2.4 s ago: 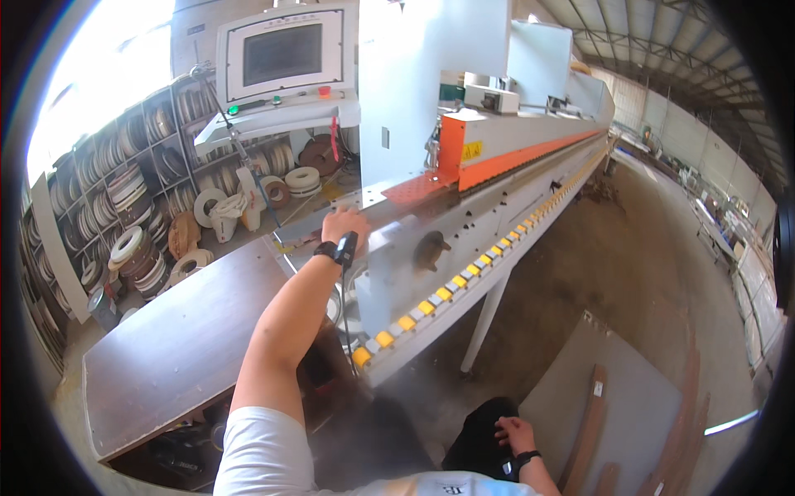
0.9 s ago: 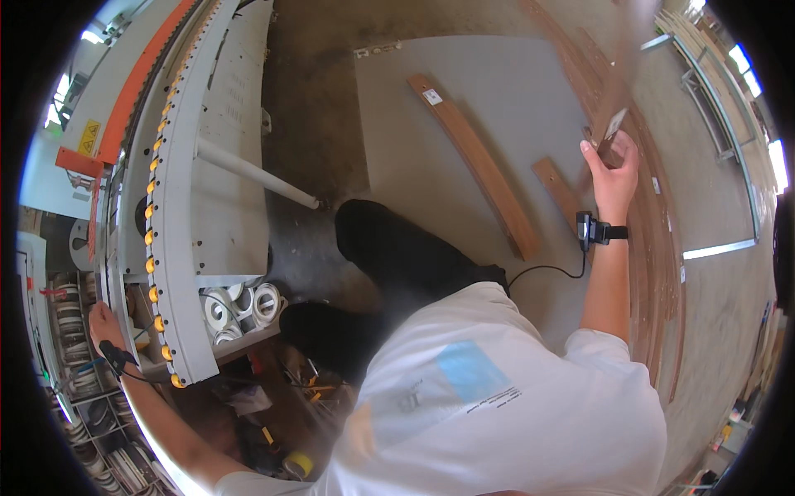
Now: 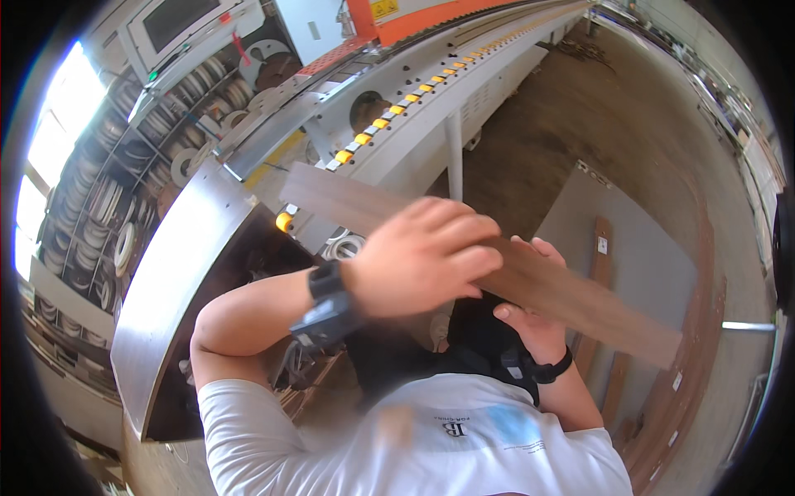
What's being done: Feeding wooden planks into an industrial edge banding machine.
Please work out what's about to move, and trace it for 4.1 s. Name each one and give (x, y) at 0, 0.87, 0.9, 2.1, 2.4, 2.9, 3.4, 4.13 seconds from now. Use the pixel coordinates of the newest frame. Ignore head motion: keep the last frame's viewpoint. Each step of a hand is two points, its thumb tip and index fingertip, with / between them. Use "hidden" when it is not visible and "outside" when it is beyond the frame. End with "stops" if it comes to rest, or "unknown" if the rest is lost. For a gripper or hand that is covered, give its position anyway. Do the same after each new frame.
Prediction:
brown wooden plank: (497, 263) (292, 107) (293, 107) (295, 80) (305, 71) hidden hidden hidden
brown wooden plank with hole and label: (614, 394) (614, 394) (614, 394) (614, 394) (614, 416) (650, 318) (531, 252) (289, 116)
left hand: (462, 288)/(493, 257) (257, 140)/(255, 136) (257, 138)/(255, 136) (270, 97)/(265, 92) (258, 105)/(256, 97) (406, 159)/(422, 152) (463, 257)/(478, 243) (249, 167)/(245, 150)
right hand: (494, 307)/(535, 236) (482, 304)/(484, 297) (481, 304)/(483, 297) (588, 373)/(598, 372) (585, 444)/(605, 442) (615, 369)/(639, 362) (536, 299)/(556, 270) (577, 341)/(607, 332)

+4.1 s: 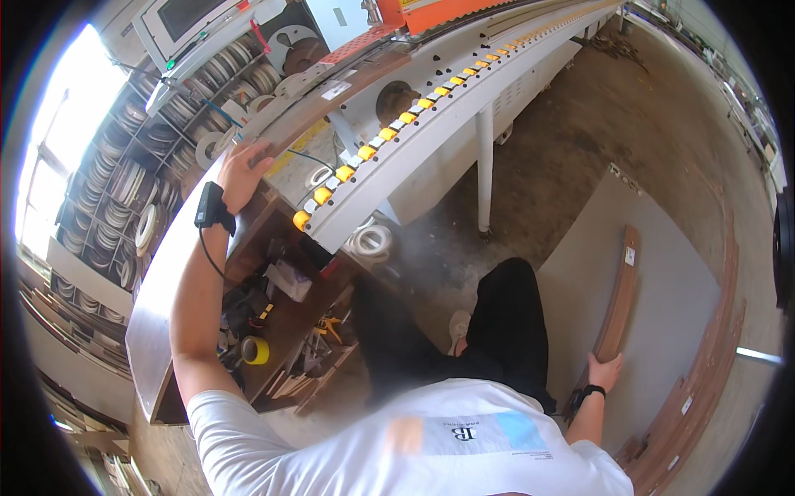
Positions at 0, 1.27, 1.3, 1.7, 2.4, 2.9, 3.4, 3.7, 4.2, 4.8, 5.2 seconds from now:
brown wooden plank with hole and label: (311, 105) (301, 100) (300, 99) (329, 73) (353, 59) hidden hidden hidden hidden hidden hidden
long brown wooden plank with label: (617, 310) (584, 283) (585, 284) (585, 279) (593, 287) (498, 259) (377, 110) (307, 109) (300, 102) stops
left hand: (266, 158)/(263, 141) (274, 122)/(270, 123) (276, 122)/(271, 122) (308, 95)/(301, 94) (320, 93)/(320, 79) (476, 261)/(488, 256) (319, 158)/(314, 133) (280, 141)/(275, 130) (279, 126)/(275, 121) (274, 125)/(268, 119) (272, 127)/(266, 122)
right hand: (593, 352)/(624, 346) (569, 343)/(594, 336) (570, 344)/(594, 337) (571, 343)/(595, 335) (582, 346)/(608, 340) (553, 327)/(580, 302) (574, 310)/(592, 293) (574, 328)/(597, 318) (571, 338)/(592, 332) stops

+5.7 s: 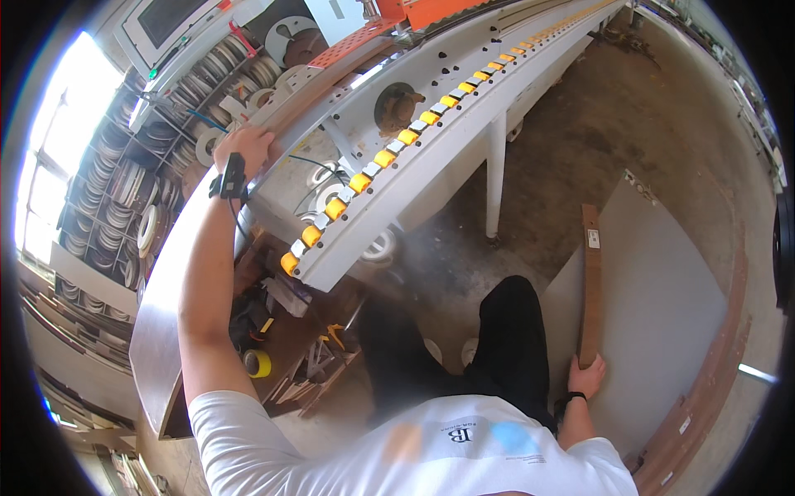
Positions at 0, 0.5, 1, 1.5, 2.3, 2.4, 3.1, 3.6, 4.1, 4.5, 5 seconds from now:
long brown wooden plank with label: (301, 99) (334, 75) (371, 61) hidden hidden hidden hidden hidden hidden hidden hidden
long brown wooden plank with label: (593, 288) (593, 288) (597, 294) (502, 265) (286, 128) (284, 128) (275, 123) (281, 119) (288, 111) (322, 82) (341, 72)
left hand: (270, 130)/(264, 130) (305, 100)/(298, 99) (330, 116)/(336, 95) (489, 291)/(519, 288) (253, 178)/(248, 160) (248, 173)/(246, 156) (266, 140)/(263, 140) (264, 136)/(261, 130) (267, 136)/(264, 133) (306, 98)/(300, 95) (302, 104)/(298, 99)
right hand: (577, 355)/(598, 351) (574, 359)/(597, 354) (577, 368)/(600, 365) (570, 356)/(599, 342) (580, 343)/(585, 340) (581, 340)/(593, 333) (580, 349)/(597, 343) (579, 349)/(597, 343) (578, 350)/(596, 344) (577, 352)/(596, 344) (574, 364)/(593, 361)

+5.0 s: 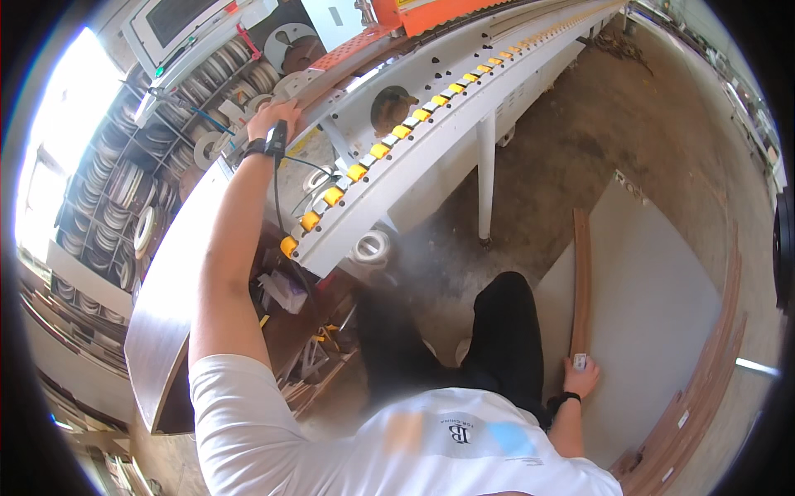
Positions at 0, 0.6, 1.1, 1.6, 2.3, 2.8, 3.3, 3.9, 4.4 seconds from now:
long brown wooden plank with label: (581, 290) (576, 235) (419, 246) (279, 133) (274, 127) (275, 129) (269, 132) (273, 126) (304, 96)
left hand: (297, 107)/(292, 103) (363, 159)/(381, 139) (441, 274)/(460, 266) (273, 168)/(268, 146) (264, 135)/(262, 132) (267, 133)/(267, 124) (261, 138)/(259, 130) (265, 131)/(261, 133) (293, 108)/(288, 106)
right hand: (568, 358)/(587, 354) (583, 340)/(609, 331) (550, 327)/(580, 304) (518, 331)/(518, 328) (501, 333)/(501, 328) (510, 300)/(504, 305) stops

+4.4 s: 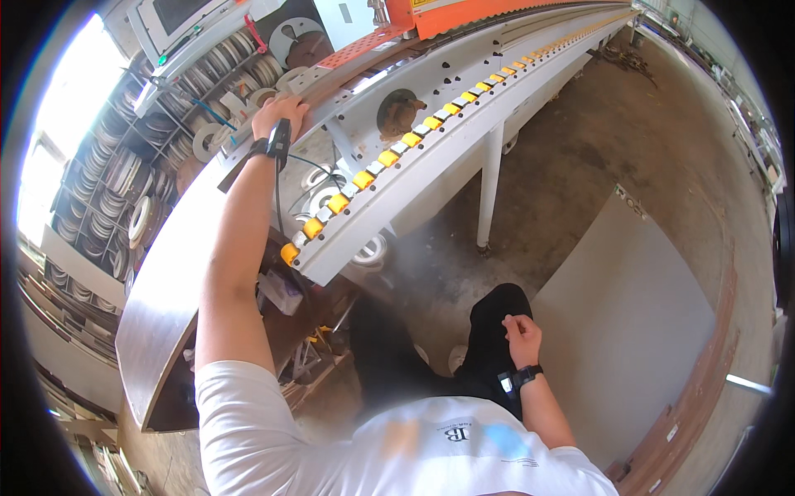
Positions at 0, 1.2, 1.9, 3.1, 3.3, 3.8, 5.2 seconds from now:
long brown wooden plank with label: (317, 91) (325, 66) (308, 78) hidden hidden hidden hidden
brown wooden plank with hole and label: hidden outside (612, 492) (596, 362) (592, 347) (500, 303) (505, 316)
left hand: (306, 102)/(300, 101) (277, 98)/(273, 102) (270, 115)/(269, 120) (281, 109)/(283, 102) (321, 106)/(327, 93) (522, 339)/(546, 338) (428, 263)/(439, 233)
right hand: (506, 314)/(507, 323) (600, 457)/(604, 460) outside (581, 406)/(605, 399) (584, 398)/(610, 388) (566, 366)/(592, 350) (562, 353)/(582, 337)

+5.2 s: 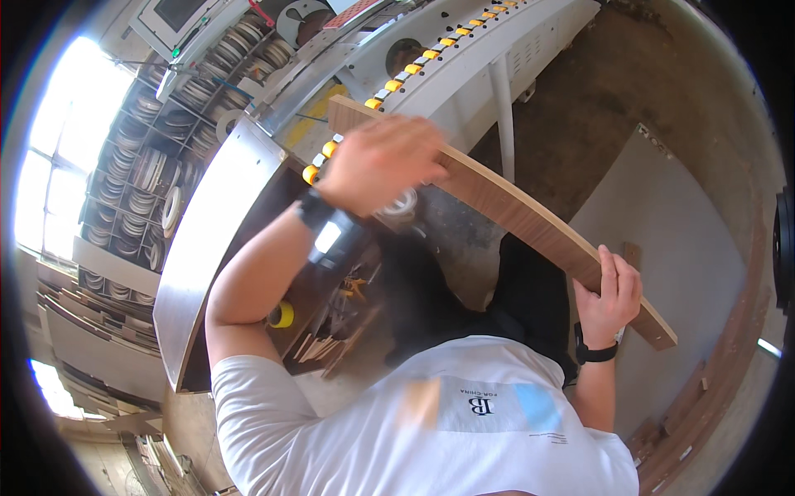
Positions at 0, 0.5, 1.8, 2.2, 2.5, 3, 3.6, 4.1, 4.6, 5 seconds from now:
brown wooden plank with hole and label: (515, 211) (503, 205) (523, 227) (438, 166) (315, 102) (281, 105) (282, 90) (303, 70) (324, 62) (315, 49)
left hand: (435, 169)/(440, 137) (459, 203)/(468, 170) (517, 246)/(550, 230) (375, 169)/(396, 138) (295, 131)/(295, 104) (287, 105)/(285, 97) (297, 79)/(293, 84) (309, 71)/(303, 69) (285, 97)/(287, 97) (279, 79)/(278, 73)
right hand: (587, 269)/(603, 243) (587, 266)/(599, 242) (556, 272)/(578, 237) (646, 265)/(661, 263) (617, 272)/(627, 262) (547, 264)/(550, 266) (531, 260)/(531, 257) (536, 253)/(535, 252) (541, 256)/(538, 257) (600, 303)/(613, 299)

